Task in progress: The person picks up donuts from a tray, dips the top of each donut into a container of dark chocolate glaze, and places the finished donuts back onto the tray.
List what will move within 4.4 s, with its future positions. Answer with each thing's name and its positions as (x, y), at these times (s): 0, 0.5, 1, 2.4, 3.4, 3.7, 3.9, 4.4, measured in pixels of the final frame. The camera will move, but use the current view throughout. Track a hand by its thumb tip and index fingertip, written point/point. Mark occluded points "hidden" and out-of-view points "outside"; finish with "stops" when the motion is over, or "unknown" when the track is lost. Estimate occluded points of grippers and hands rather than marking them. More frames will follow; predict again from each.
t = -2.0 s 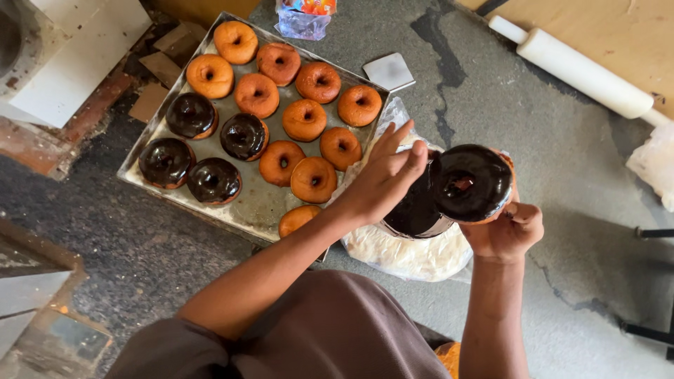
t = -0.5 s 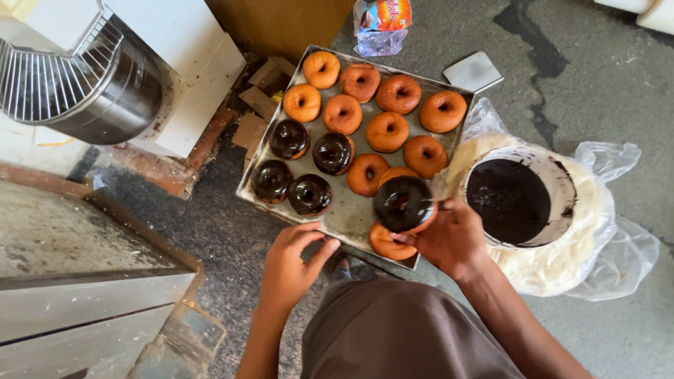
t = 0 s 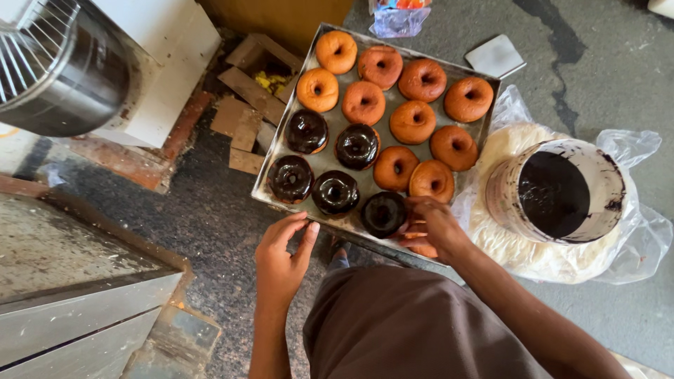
ring donut: (396, 168) (396, 168) (395, 180) (460, 172) (581, 166) (530, 181) (536, 183) (595, 179)
left hand: (316, 226)/(305, 220) (368, 186)/(363, 165) (384, 184)/(416, 149) (466, 196)/(447, 121) (502, 199)/(470, 128) (451, 174)/(426, 138) (455, 176)/(432, 144) (605, 229)/(578, 153)
right hand: (419, 206)/(406, 202) (425, 206)/(428, 189) (411, 209)/(437, 170) (554, 222)/(543, 198) (563, 195)/(580, 146) (518, 205)/(525, 163) (526, 205)/(530, 164) (623, 189)/(610, 150)

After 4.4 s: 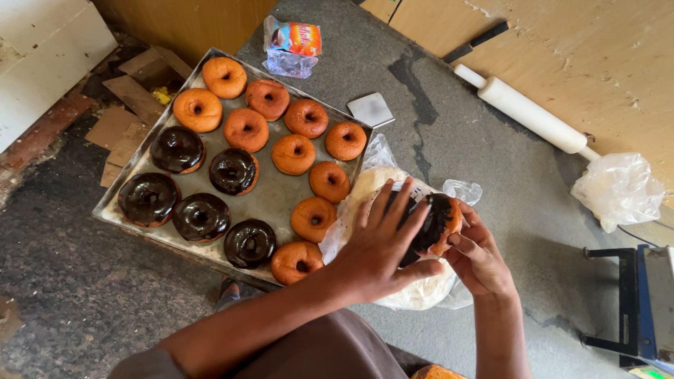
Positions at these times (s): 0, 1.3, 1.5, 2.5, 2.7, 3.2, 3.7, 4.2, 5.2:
ring donut: (437, 225) (475, 213) (472, 214) (458, 232) (447, 227) (328, 205) (281, 194) (266, 195) (266, 195)
ring donut: (314, 219) (314, 219) (314, 219) (314, 219) (314, 219) (314, 219) (314, 219) (314, 219) (303, 241)
left hand: (436, 269)/(422, 201) (354, 299)/(382, 244) (355, 300)/(376, 248) (375, 284)/(389, 230) (335, 294)/(339, 259) (228, 206)/(212, 192) (175, 202)/(160, 188) (174, 199)/(163, 185) (268, 201)/(311, 212)
right hand: (454, 236)/(449, 202) (513, 219)/(470, 205) (506, 223)/(460, 210) (499, 244)/(466, 213) (486, 242)/(467, 217) (363, 206)/(338, 190) (317, 189)/(306, 192) (305, 183)/(304, 191) (303, 282)/(320, 233)

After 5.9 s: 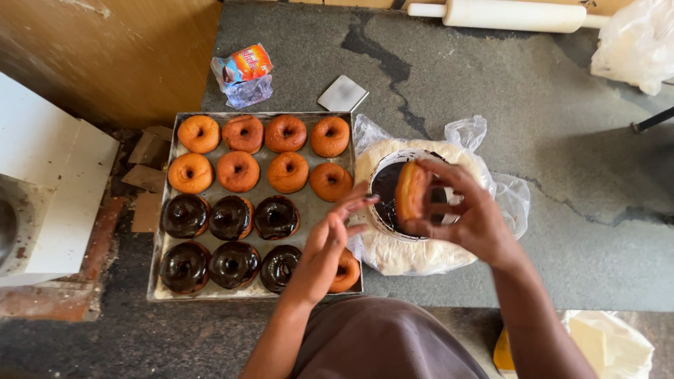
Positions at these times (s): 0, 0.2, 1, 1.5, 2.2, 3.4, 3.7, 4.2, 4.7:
ring donut: (412, 197) (426, 186) (424, 187) (446, 174) (451, 170) (450, 176) (457, 172) (471, 179) (466, 167)
left hand: (335, 222)/(363, 193) (315, 207)/(338, 189) (350, 226)/(338, 190) (474, 220)/(428, 151) (424, 217)/(388, 179) (424, 220)/(390, 173) (395, 260)/(390, 205) (383, 246)/(370, 195) (376, 227)/(356, 177)
right hand: (410, 231)/(414, 164) (419, 216)/(413, 165) (440, 200)/(429, 157) (463, 192)/(453, 146) (470, 185)/(465, 142) (479, 191)/(459, 153) (497, 185)/(461, 159) (508, 192)/(472, 155) (502, 179)/(472, 153)

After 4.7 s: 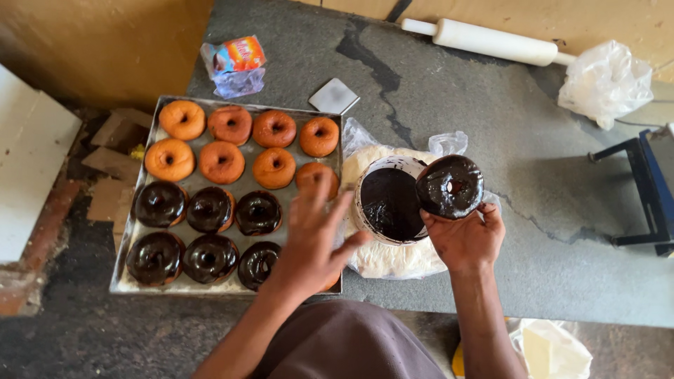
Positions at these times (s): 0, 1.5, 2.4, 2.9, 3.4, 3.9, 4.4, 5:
ring donut: (451, 187) (450, 187) (450, 191) (351, 230) (317, 225) (304, 220) stops
ring donut: (330, 280) (330, 280) (330, 280) (330, 280) (330, 280) (330, 280) (319, 263) (359, 216)
left hand: (366, 239)/(348, 188) (383, 293)/(379, 245) (455, 291)/(421, 214) (215, 206)/(205, 195) (163, 225)/(162, 217) (181, 214)/(177, 203) (252, 237)/(252, 234) (331, 219)/(345, 217)
right hand: (483, 202)/(458, 175) (484, 202)/(457, 176) (482, 206)/(452, 180) (386, 230)/(357, 218) (350, 216)/(338, 222) (335, 235)/(337, 227) (323, 282)/(324, 247) (358, 268)/(356, 242)

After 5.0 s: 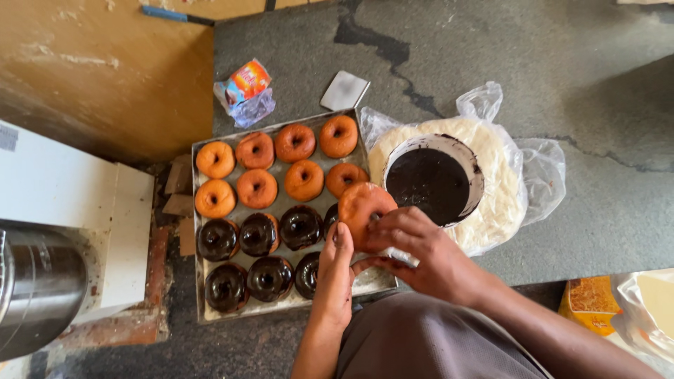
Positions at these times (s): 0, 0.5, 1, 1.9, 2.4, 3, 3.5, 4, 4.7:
ring donut: (368, 216) (367, 212) (367, 212) (434, 168) (391, 198) (379, 205) (445, 197) (418, 178) (416, 192)
left hand: (340, 226)/(359, 217) (359, 224)/(365, 211) (369, 235)/(359, 211) (317, 241)/(332, 226) (389, 256)/(345, 204) (382, 230)/(351, 205) (351, 234)/(357, 217) (314, 226)/(321, 219) (321, 233)/(322, 223)
right hand: (380, 268)/(369, 243) (380, 258)/(373, 194) (374, 260)/(368, 190) (471, 190)/(435, 130) (419, 232)/(397, 141) (393, 245)/(376, 166) (459, 234)/(427, 160) (421, 212)/(393, 160) (420, 216)/(397, 175)

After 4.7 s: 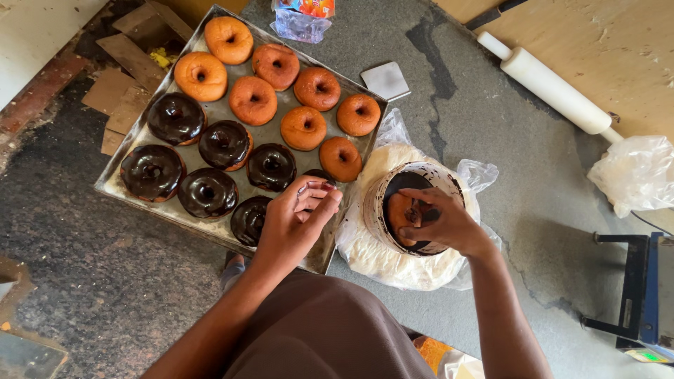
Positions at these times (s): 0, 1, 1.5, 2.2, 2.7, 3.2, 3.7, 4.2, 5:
ring donut: (410, 217) (450, 198) (450, 196) (491, 195) (487, 217) (482, 210) (483, 204) (488, 195) (456, 215)
left hand: (337, 197)/(334, 189) (480, 261)/(462, 176) (463, 228)/(423, 161) (380, 256)/(390, 201) (456, 225)/(447, 172) (455, 181)/(412, 213) (463, 218)/(424, 242) (372, 294)/(407, 228) (486, 276)/(466, 215)
right hand: (400, 239)/(402, 193) (474, 211)/(458, 171) (479, 212)/(461, 168) (525, 218)/(502, 182) (533, 242)/(500, 185) (518, 241)/(494, 178) (518, 234)/(497, 174) (522, 215)/(495, 182) (487, 241)/(468, 192)

